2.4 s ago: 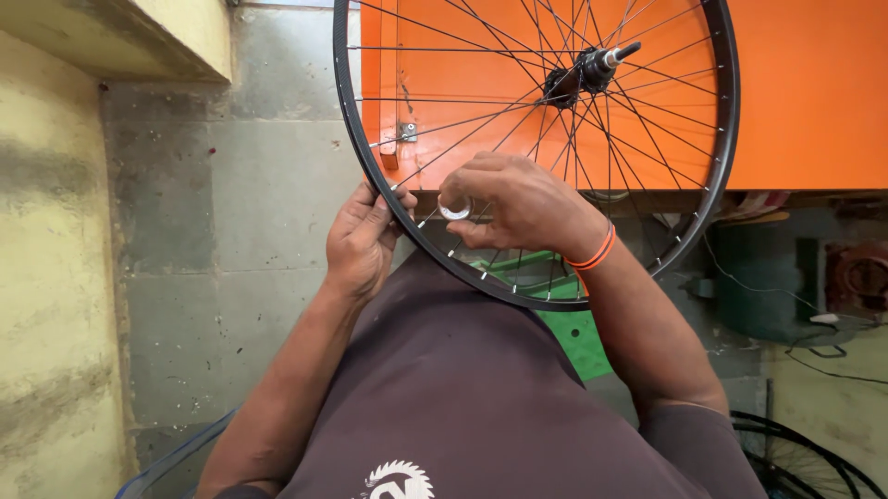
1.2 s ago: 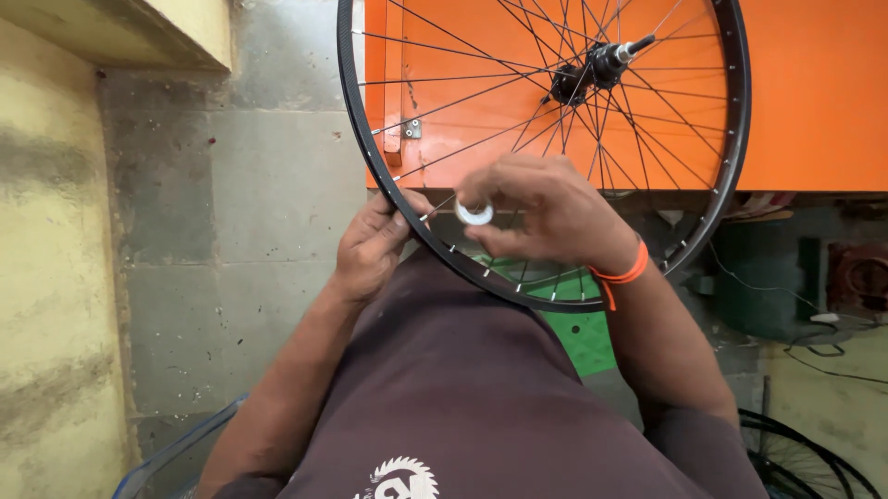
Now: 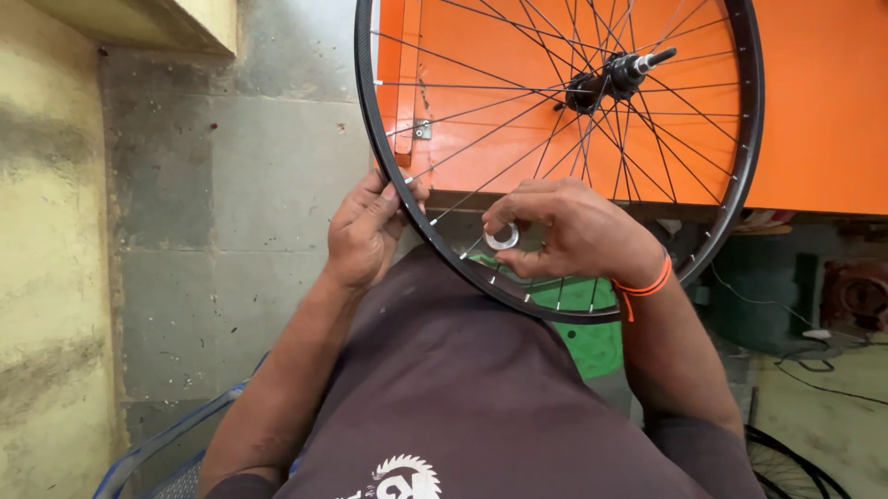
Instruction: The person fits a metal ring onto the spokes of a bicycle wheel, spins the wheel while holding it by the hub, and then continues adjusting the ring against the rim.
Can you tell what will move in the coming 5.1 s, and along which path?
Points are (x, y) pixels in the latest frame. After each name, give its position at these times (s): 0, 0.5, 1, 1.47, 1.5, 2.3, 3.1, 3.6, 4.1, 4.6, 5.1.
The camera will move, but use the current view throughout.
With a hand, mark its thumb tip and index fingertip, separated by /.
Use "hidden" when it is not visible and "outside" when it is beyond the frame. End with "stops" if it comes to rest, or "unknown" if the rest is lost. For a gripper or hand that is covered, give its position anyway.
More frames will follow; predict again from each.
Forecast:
black spoked bicycle wheel: (590, 89) (592, 86) (592, 84) (591, 85) (592, 84) (671, 42) (845, 87) (824, 87) outside outside outside
left hand: (390, 186)/(408, 177) (399, 191)/(416, 188) (379, 162)/(402, 157) (368, 140)/(386, 135) (366, 135)/(383, 130) (449, 38)/outside (754, 111)/outside (703, 159)/outside outside outside outside
right hand: (500, 261)/(492, 229) (514, 268)/(504, 233) (515, 269)/(506, 238) (514, 272)/(508, 241) (514, 272)/(508, 240) (765, 187)/(769, 171) (728, 183)/outside (686, 167)/outside outside outside outside

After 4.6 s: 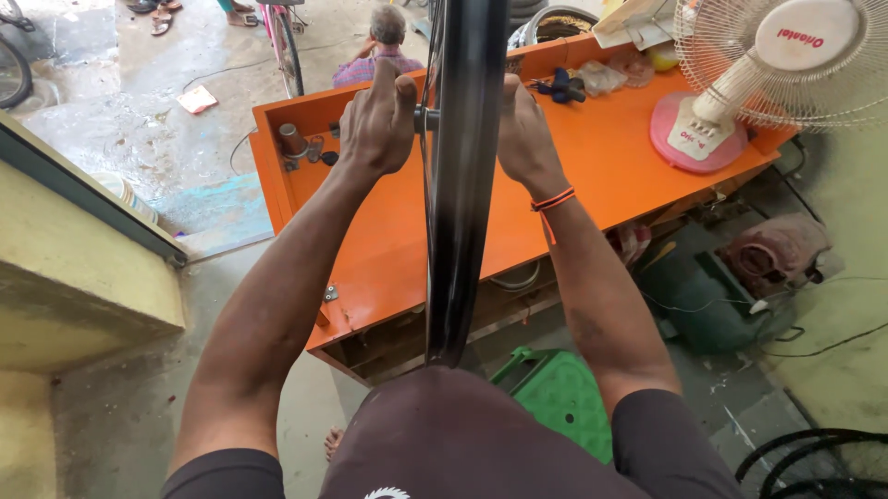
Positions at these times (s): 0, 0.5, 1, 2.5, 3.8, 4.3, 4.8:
black spoked bicycle wheel: (455, 122) (464, 124) (458, 126) (439, 128) hidden (69, 498) (98, 452)
right hand: (512, 76)/(487, 94) (482, 121)/(484, 103) (488, 122)/(490, 89) (498, 85)/(479, 104) (407, 362)/(377, 364) unknown

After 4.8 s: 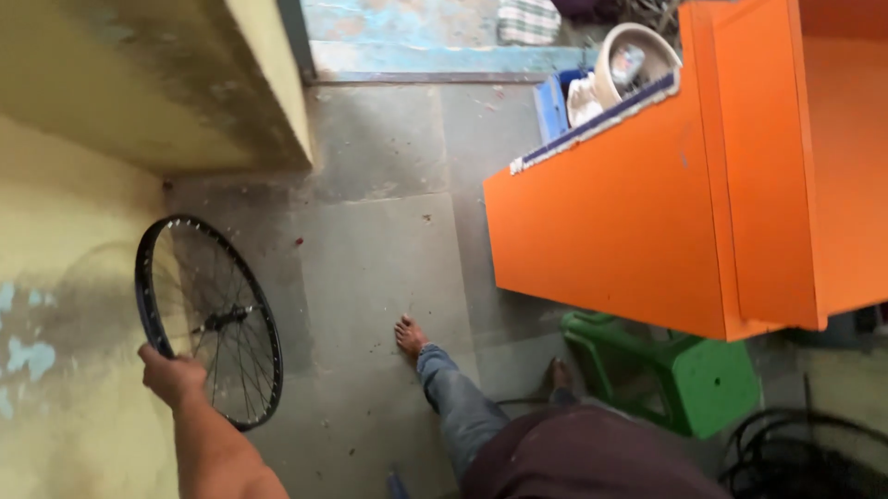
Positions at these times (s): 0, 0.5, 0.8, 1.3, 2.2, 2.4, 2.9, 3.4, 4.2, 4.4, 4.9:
black spoked bicycle wheel: (222, 319) (323, 370) stops
black spoked bicycle wheel: hidden hidden hidden (589, 392) (564, 357) (582, 358) (836, 358) outside (775, 192) (776, 189) (795, 182)
left hand: (176, 358)/(147, 350) (299, 386)/(264, 383) (397, 458)/(394, 478) outside (420, 442)/(404, 445) (451, 395)/(433, 392) (646, 332)/(634, 297) (789, 331)/(753, 292) (696, 252)/(691, 235) (711, 253)/(707, 225) (742, 302)/(699, 264)

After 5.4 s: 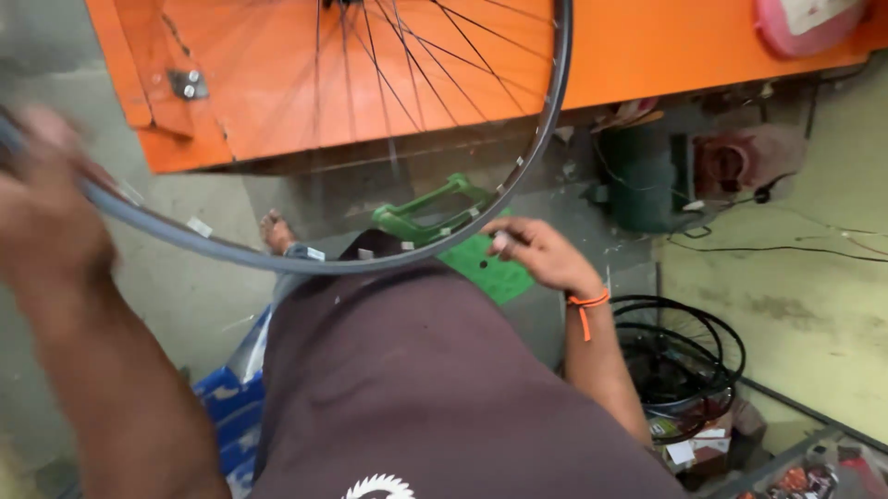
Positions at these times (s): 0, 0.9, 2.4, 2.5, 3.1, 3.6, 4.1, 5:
black spoked bicycle wheel: (340, 21) (323, 22) outside outside (274, 30) (250, 74) (250, 165) (208, 63)
metal ring spoke key: hidden (529, 209) (242, 168) (219, 153) (138, 170) (164, 124) (146, 138) (125, 167)
left hand: (98, 153)/(59, 146) (227, 216)/(87, 171) (284, 233)/(123, 166) (283, 234)/(127, 164) (263, 251)/(108, 174) (208, 305)/(178, 299) (282, 468)/(316, 426) (229, 281)/(37, 209)
right hand: (499, 242)/(486, 234) (528, 226)/(538, 192) (254, 203)/(231, 169) (233, 191)/(214, 157) (166, 200)/(106, 143) (192, 140)/(156, 109) (149, 164)/(143, 110) (155, 183)/(95, 137)

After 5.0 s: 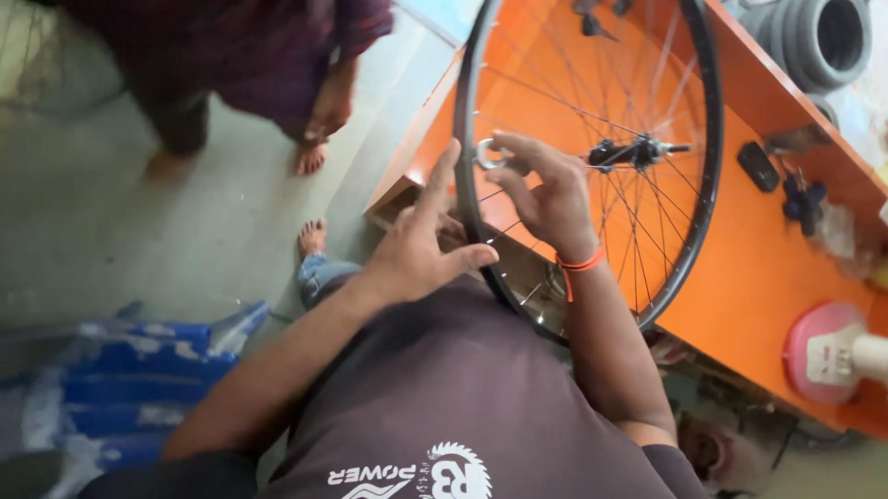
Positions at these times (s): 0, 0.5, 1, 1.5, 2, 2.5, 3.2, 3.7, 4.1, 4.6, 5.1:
black spoked bicycle wheel: (617, 155) (660, 155) (663, 159) (669, 159) (664, 157) (664, 158) (661, 154) (654, 163) (659, 158) (654, 171) (660, 165)
metal ring spoke key: (490, 154) (504, 169) (515, 171) (519, 167) (527, 132) (513, 166) (508, 145) (510, 148) (500, 146) (498, 157) (497, 145)
left hand: (481, 250)/(438, 139) (505, 243)/(479, 149) (504, 247)/(475, 145) (500, 251)/(464, 145) (503, 254)/(472, 147) (503, 240)/(480, 150) (494, 218)/(470, 123) (492, 222)/(471, 132) (496, 219)/(471, 130) (490, 219)/(469, 136) (491, 213)/(476, 117)
right hand: (491, 171)/(499, 132) (495, 175)/(505, 144) (518, 189)/(519, 160) (521, 167)/(531, 164) (521, 157)/(536, 145) (506, 189)/(505, 154) (503, 167)/(517, 144) (502, 173)/(518, 146) (498, 169)/(510, 147) (494, 168)/(506, 147) (493, 144)/(504, 139)

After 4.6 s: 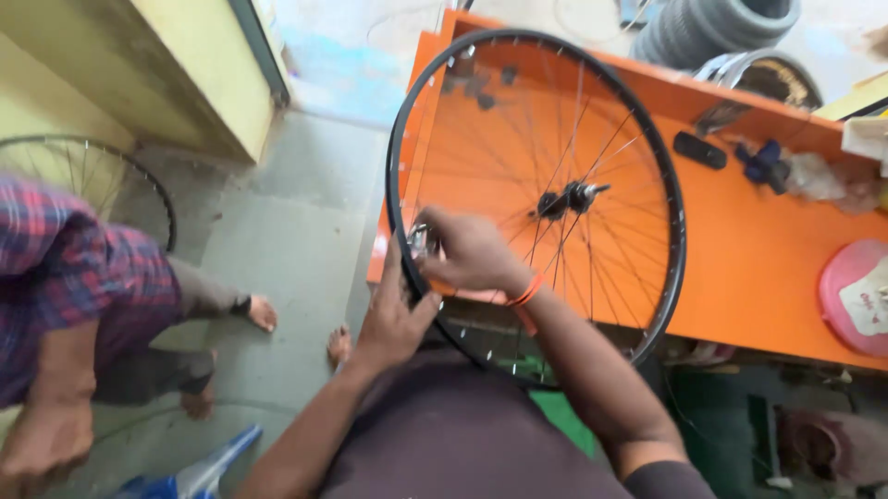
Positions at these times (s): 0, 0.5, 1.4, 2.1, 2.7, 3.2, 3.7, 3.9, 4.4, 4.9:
metal ring spoke key: (420, 240) (421, 228) (418, 226) (420, 235) (423, 226) (423, 223) (428, 220) (426, 217) (423, 214) (430, 196)
left hand: (434, 293)/(393, 231) (435, 287)/(393, 214) (437, 289)/(392, 214) (436, 289)/(392, 213) (455, 304)/(399, 229) (455, 303)/(398, 227) (455, 304)/(399, 226) (452, 302)/(402, 226) (446, 294)/(398, 221) (455, 294)/(403, 223)
right hand: (421, 250)/(424, 229) (417, 229)/(425, 221) (418, 236)/(420, 226) (420, 240)/(420, 228) (416, 226)/(425, 214) (420, 238)/(430, 213) (428, 239)/(423, 213) (416, 225)/(419, 212) (424, 232)/(427, 216) (421, 211)/(433, 198)

